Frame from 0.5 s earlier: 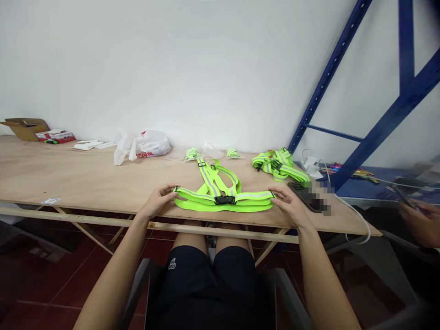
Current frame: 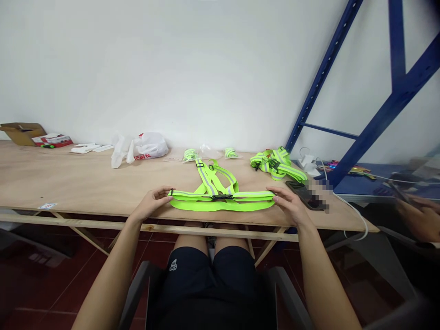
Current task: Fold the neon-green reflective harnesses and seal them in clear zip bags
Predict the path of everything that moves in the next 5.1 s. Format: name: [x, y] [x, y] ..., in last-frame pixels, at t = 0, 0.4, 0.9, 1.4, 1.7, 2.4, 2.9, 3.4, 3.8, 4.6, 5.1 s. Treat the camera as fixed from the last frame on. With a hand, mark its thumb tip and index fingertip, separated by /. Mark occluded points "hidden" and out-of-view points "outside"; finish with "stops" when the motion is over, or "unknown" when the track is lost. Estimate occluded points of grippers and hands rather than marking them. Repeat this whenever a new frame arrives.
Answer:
left hand: [174, 197]/[175, 189] [173, 204]/[174, 197] [170, 210]/[172, 200] [179, 202]/[179, 191] [218, 224]/[220, 202] [226, 232]/[226, 213] [226, 229]/[225, 214] [226, 229]/[226, 213] [226, 229]/[226, 216] [232, 222]/[230, 214] [232, 218]/[230, 216]
right hand: [273, 196]/[267, 188] [266, 206]/[261, 198] [264, 211]/[257, 204] [261, 205]/[257, 199] [247, 198]/[242, 193] [233, 201]/[228, 193] [230, 191]/[228, 186] [218, 174]/[218, 166] [219, 151]/[224, 155] [227, 167]/[225, 165] [227, 168]/[228, 170]

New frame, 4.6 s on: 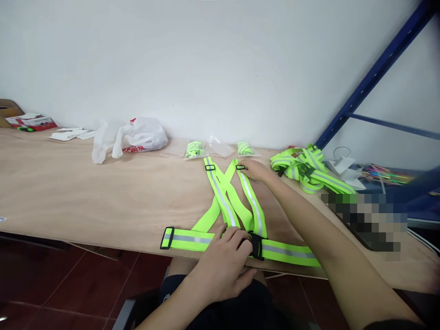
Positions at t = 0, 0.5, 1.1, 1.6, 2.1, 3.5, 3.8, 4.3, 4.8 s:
left hand: [256, 272]/[252, 257] [255, 266]/[253, 262] [252, 262]/[253, 265] [253, 266]/[252, 263] [255, 266]/[258, 262] [257, 267]/[260, 263] [258, 265]/[261, 262] [255, 254]/[257, 246] [215, 236]/[225, 223]
right hand: [241, 170]/[237, 165] [241, 170]/[241, 173] [240, 167]/[241, 169] [242, 166]/[242, 169] [243, 167]/[241, 169] [214, 170]/[210, 170] [214, 170]/[210, 170] [214, 170]/[210, 170] [249, 210]/[241, 203]

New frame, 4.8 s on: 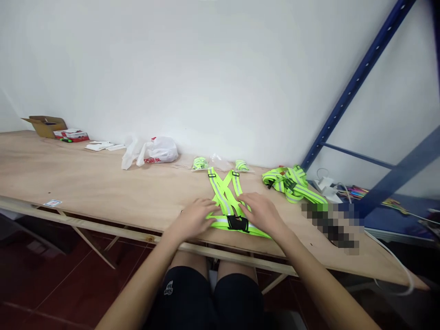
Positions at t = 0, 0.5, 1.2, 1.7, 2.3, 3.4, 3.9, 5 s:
left hand: [215, 219]/[222, 213] [188, 223]/[190, 215] [262, 219]/[258, 204] [264, 236]/[262, 223] [265, 250]/[256, 228] [251, 248]/[249, 254] [234, 239]/[236, 222] [240, 245]/[237, 230]
right hand: [240, 204]/[235, 201] [237, 236]/[231, 229] [234, 239]/[229, 231] [281, 234]/[276, 225] [286, 236]/[280, 220] [221, 225]/[214, 222] [227, 211]/[221, 205] [221, 187]/[222, 191]

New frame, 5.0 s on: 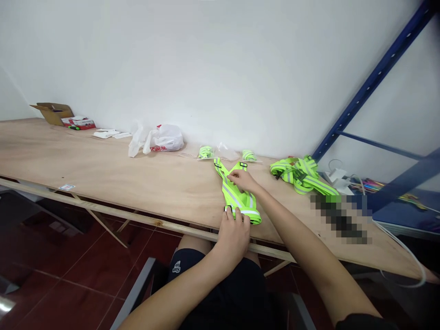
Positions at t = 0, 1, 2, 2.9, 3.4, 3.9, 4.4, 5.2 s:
neon-green reflective harness: [238, 195] [238, 192] [238, 194] [241, 202] [239, 197] [238, 194] [240, 205] [244, 204]
left hand: [246, 232]/[243, 217] [238, 213]/[239, 211] [240, 214]/[240, 206] [236, 240]/[234, 229] [237, 216]/[236, 215] [235, 200]/[234, 200] [236, 215]/[236, 216] [241, 207]/[238, 209]
right hand: [228, 175]/[229, 180] [242, 222]/[238, 203] [249, 225]/[244, 206] [249, 236]/[243, 223] [251, 219]/[245, 214] [248, 203]/[246, 202] [243, 235]/[243, 215] [250, 213]/[246, 211]

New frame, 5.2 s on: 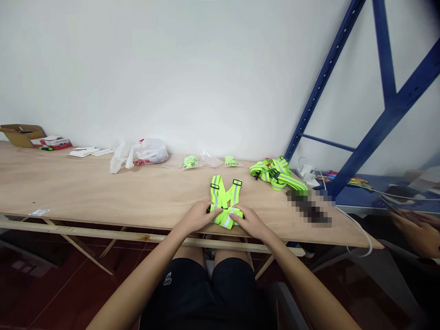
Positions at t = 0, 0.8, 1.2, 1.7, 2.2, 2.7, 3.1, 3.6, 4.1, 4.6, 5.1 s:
neon-green reflective harness: [225, 204] [225, 203] [225, 213] [226, 207] [226, 206] [226, 209] [225, 224] [223, 210] stops
left hand: [222, 208]/[220, 210] [221, 204]/[222, 204] [226, 232]/[223, 219] [224, 210]/[217, 214] [221, 201]/[214, 196] [225, 213]/[223, 202] [219, 242]/[221, 220] [221, 201]/[213, 205] [219, 198]/[215, 200] [220, 199]/[219, 197] [220, 199]/[220, 194]
right hand: [230, 212]/[227, 211] [235, 210]/[227, 206] [233, 231]/[229, 213] [235, 214]/[232, 213] [234, 203]/[240, 199] [229, 219]/[229, 200] [231, 238]/[227, 215] [228, 206]/[230, 209] unknown

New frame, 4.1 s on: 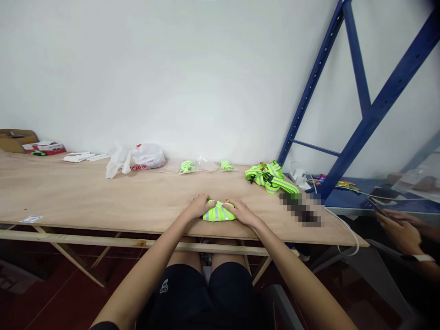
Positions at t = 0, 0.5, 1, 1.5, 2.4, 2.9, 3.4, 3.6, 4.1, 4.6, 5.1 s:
neon-green reflective harness: [219, 212] [220, 212] [218, 212] [216, 210] [223, 193] [221, 186] [225, 183] [225, 183] [225, 183] [237, 182] [242, 181]
clear zip bag: [207, 165] [207, 165] [207, 165] [207, 165] [207, 165] [207, 165] [207, 165] [207, 164] [205, 166] [215, 177] [217, 187]
left hand: [216, 202]/[212, 204] [217, 203]/[215, 201] [217, 202]/[217, 198] [217, 201]/[214, 195] [227, 185]/[221, 181] [227, 179]/[221, 175] [216, 172]/[219, 170] [214, 173]/[218, 168] [213, 164]/[214, 166] [221, 187]/[222, 181] [213, 192]/[221, 171]

